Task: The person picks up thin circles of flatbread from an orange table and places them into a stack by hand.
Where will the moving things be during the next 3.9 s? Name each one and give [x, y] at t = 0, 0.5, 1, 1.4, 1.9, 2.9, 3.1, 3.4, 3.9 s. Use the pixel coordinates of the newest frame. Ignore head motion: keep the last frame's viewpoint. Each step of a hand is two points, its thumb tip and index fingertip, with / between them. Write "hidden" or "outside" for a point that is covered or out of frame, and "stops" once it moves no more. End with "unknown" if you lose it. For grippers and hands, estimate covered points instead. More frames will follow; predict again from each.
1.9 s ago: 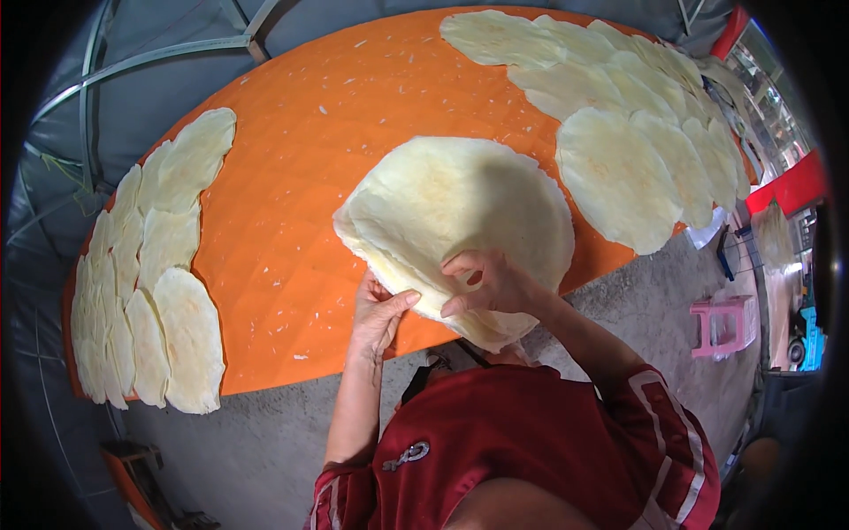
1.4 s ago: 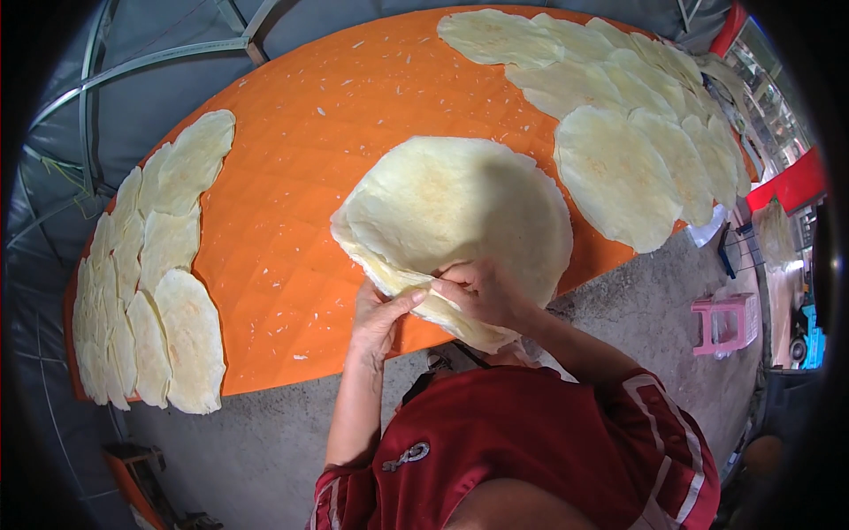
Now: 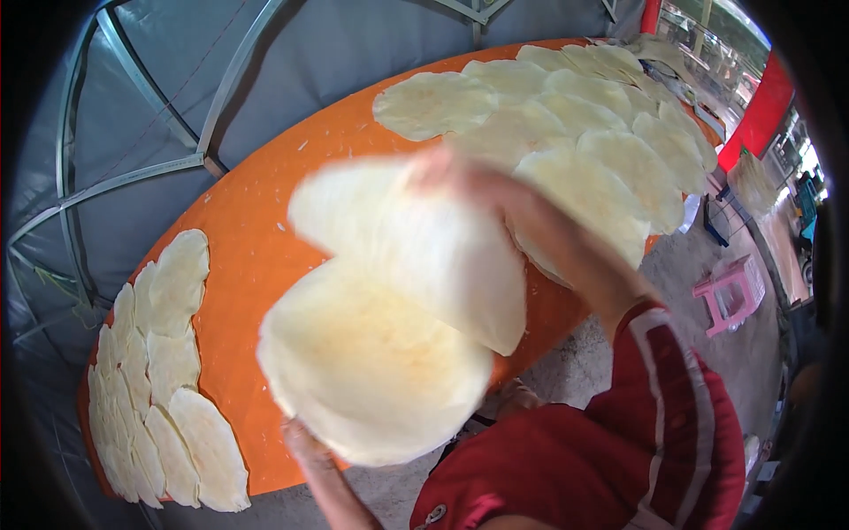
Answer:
stack of round flatbreads: [374, 364] [338, 378] [328, 389] [326, 383] [340, 378] [313, 394] [313, 393] [315, 389] [318, 385]
thin round flatbread: [418, 241] [464, 189] [449, 197] [449, 197] hidden hidden hidden hidden hidden
thin round flatbread: hidden hidden hidden [325, 372] [470, 230] [448, 251] stops
left hand: [299, 405]/[300, 388] [283, 431]/[277, 421] [278, 438]/[271, 430] [271, 421]/[259, 412] [285, 445]/[285, 432] [288, 431]/[269, 408] [291, 433]/[272, 410] [293, 436]/[271, 414] [295, 429]/[276, 416]
right hand: [415, 194]/[407, 191] [475, 169]/[484, 158] [302, 335]/[299, 337] [292, 426]/[299, 414] [531, 178]/[534, 171] [321, 458]/[298, 408] [330, 459]/[302, 420] [328, 446]/[312, 427] [305, 416]/[298, 402]

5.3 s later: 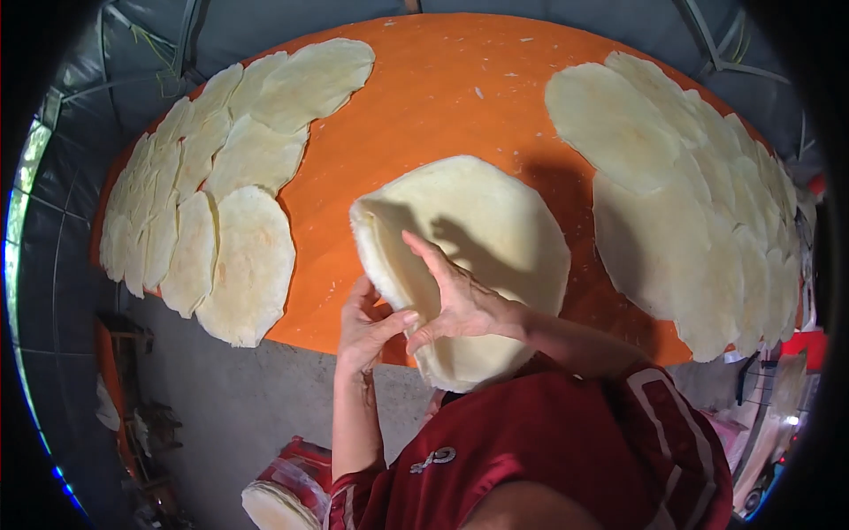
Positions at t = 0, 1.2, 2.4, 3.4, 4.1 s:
stack of round flatbreads: [462, 268] [448, 276] [395, 270] [390, 271] [366, 277]
torn thin flatbread: hidden [455, 260] [658, 170] [622, 249] [622, 249]
left hand: [416, 314]/[391, 265] [384, 305]/[370, 283] [301, 284]/[309, 273] [316, 352]/[321, 323] [323, 340]/[312, 301]
right hand: [412, 351]/[416, 235] [407, 308]/[411, 312] [750, 178]/[746, 182] [423, 252]/[415, 246] [344, 362]/[343, 280]

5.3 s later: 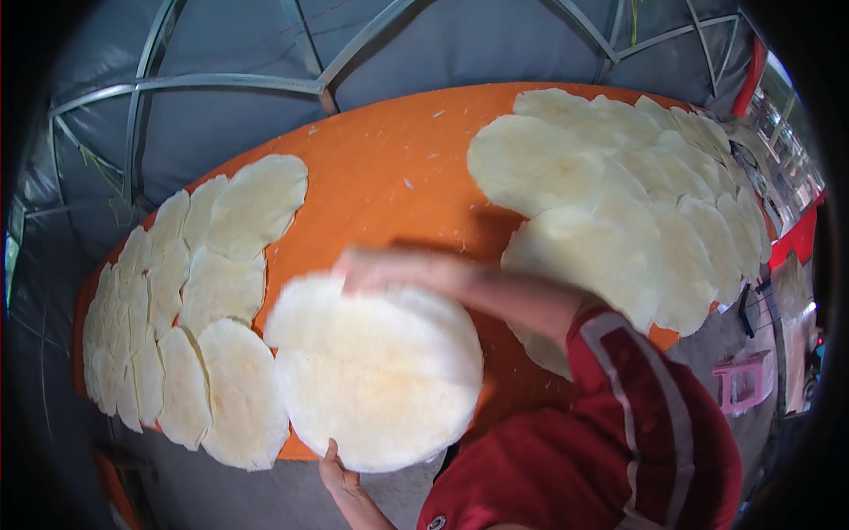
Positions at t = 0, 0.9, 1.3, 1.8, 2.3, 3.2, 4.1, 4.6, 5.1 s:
stack of round flatbreads: [377, 382] [377, 355] [368, 376] [371, 371] [377, 366] [364, 372] [318, 406] [304, 401] [297, 408]
thin flatbread with torn flap: [377, 325] [570, 292] [570, 292] [570, 292] [570, 292] [570, 292] hidden hidden hidden
thin round flatbread: hidden hidden hidden [372, 365] [376, 361] [443, 187] stops
thin round flatbread: hidden hidden hidden hidden hidden hidden [327, 337] [425, 311] [379, 283]
left hand: [332, 442]/[328, 430] [344, 418]/[310, 390] [346, 427]/[310, 400] [358, 415]/[318, 396] [357, 426]/[324, 411] [345, 422]/[299, 405] [270, 434]/[246, 411] [262, 447]/[251, 425] [271, 443]/[257, 421]
right hand: [362, 286]/[352, 286] [389, 439]/[346, 362] [374, 441]/[354, 378] [378, 423]/[363, 373] [381, 424]/[354, 406] [390, 440]/[356, 360] [391, 283]/[387, 284] [414, 342]/[434, 296] [293, 432]/[287, 413]

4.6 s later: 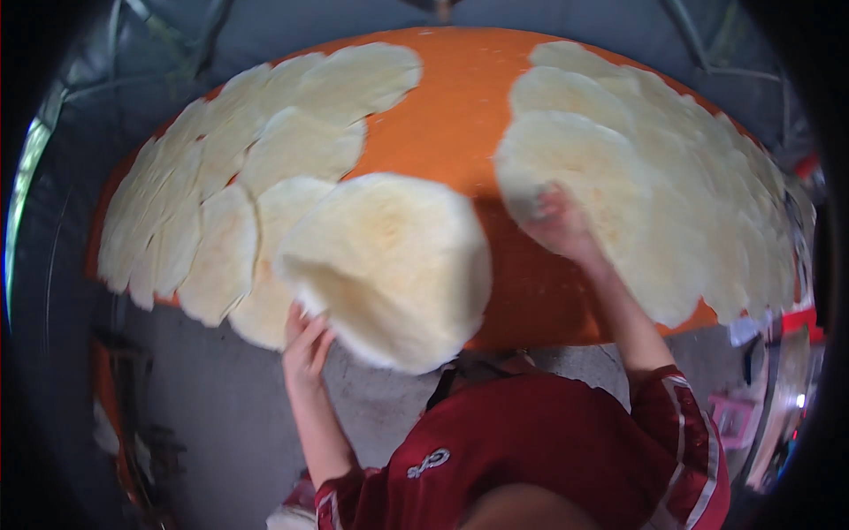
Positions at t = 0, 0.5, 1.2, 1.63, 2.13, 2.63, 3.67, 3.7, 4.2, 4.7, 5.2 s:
stack of round flatbreads: [385, 272] [383, 274] [355, 288] [355, 282] [349, 290] [345, 306] hidden hidden hidden hidden hidden
thin round flatbread: [573, 183] [535, 146] [535, 146] [535, 146] [535, 146] hidden hidden hidden hidden hidden hidden
thin round flatbread: hidden [378, 274] [587, 213] [575, 246] [575, 246] hidden hidden hidden hidden hidden hidden
thin round flatbread: hidden hidden hidden hidden [363, 280] [411, 193] [537, 176] [537, 176] [537, 176] [537, 176] hidden
thin round flatbread: hidden hidden hidden hidden hidden hidden [480, 77] [492, 68] [520, 79] stops
thin round flatbread: [272, 258] [272, 258] [272, 258] [272, 258] [272, 258] [272, 258] [272, 258] [272, 258] [272, 258] [318, 247] hidden
left hand: [320, 320]/[308, 295] [337, 313]/[322, 287] [274, 333]/[274, 311] [305, 307]/[295, 281] [313, 336]/[293, 293] [290, 347]/[290, 334] [292, 354]/[290, 335] [289, 353]/[288, 336] [277, 358]/[271, 356] [256, 341]/[265, 321] [229, 294]/[245, 276]
right hand: [527, 227]/[546, 193] [369, 303]/[363, 281] [677, 248]/[677, 236] [361, 357]/[368, 260] [346, 341]/[347, 304] [479, 158]/[469, 153] [556, 52]/[551, 51] [580, 47]/[575, 47] [373, 235]/[367, 211] [329, 282]/[321, 278] [213, 146]/[213, 146]

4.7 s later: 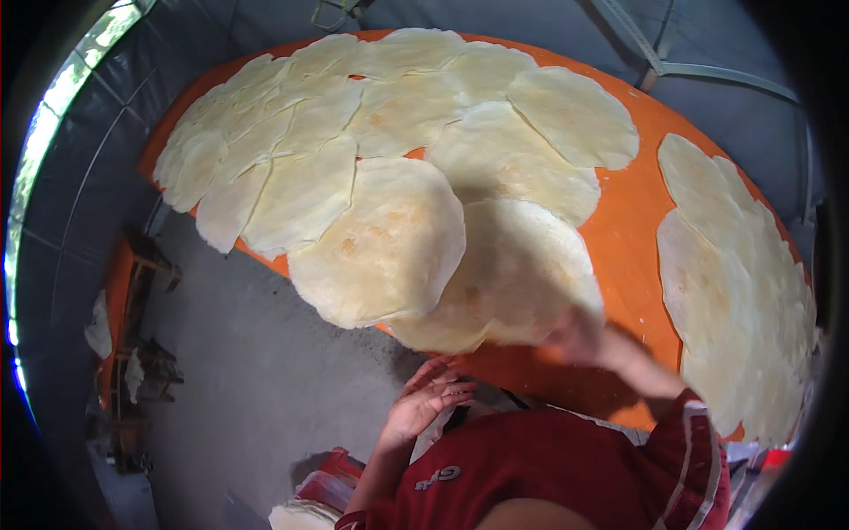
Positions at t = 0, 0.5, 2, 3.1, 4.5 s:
thin round flatbread: [379, 241] [379, 241] [293, 124] [318, 123] hidden
thin round flatbread: [515, 162] [515, 162] [515, 162] [580, 84] hidden
thin round flatbread: [573, 117] [573, 117] [573, 117] hidden [491, 82]
thin round flatbread: [405, 117] [405, 117] [405, 117] [413, 115] [266, 108]
left hand: [438, 384]/[451, 360] [424, 320]/[439, 297] [296, 262]/[305, 248] [374, 158]/[378, 171] [190, 63]/[205, 61]
right hand: [547, 343]/[536, 333] [575, 159]/[575, 159] [309, 159]/[304, 126] [550, 101]/[554, 96] [495, 108]/[500, 107]

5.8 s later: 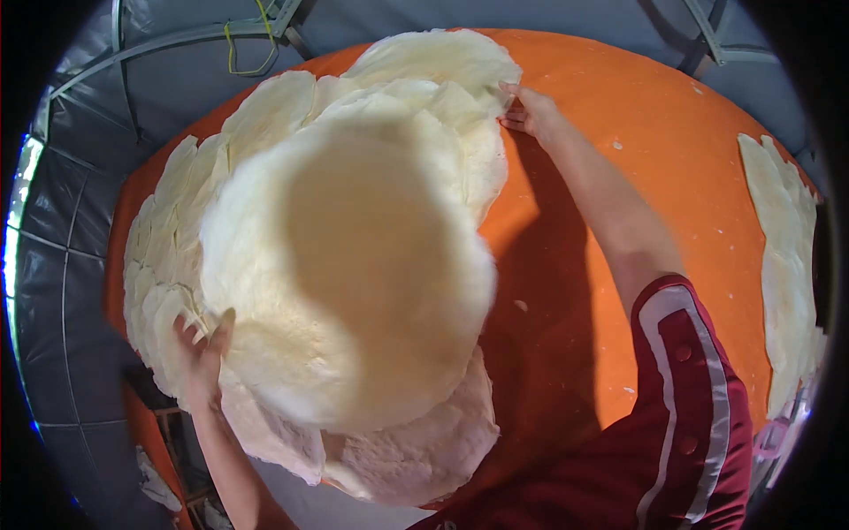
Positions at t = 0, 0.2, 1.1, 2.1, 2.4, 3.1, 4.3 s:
thin round flatbread: [348, 276] [365, 281] hidden hidden hidden hidden hidden
thin round flatbread: [435, 66] [458, 65] [294, 325] hidden hidden hidden hidden
thin round flatbread: [411, 444] [411, 444] [411, 444] [193, 322] [311, 323] [311, 323] hidden
pale thin flatbread: [272, 431] [272, 431] [272, 431] [235, 487] [182, 523] [175, 359] [113, 377]
left hand: [229, 331]/[211, 306] [371, 354]/[369, 331] [223, 420]/[211, 426] [237, 503]/[230, 489] [155, 478]/[147, 459] [193, 391]/[181, 390] [80, 309]/[78, 288]
right hand: [502, 85]/[505, 94] [517, 85]/[517, 83] [492, 487]/[470, 481] unknown

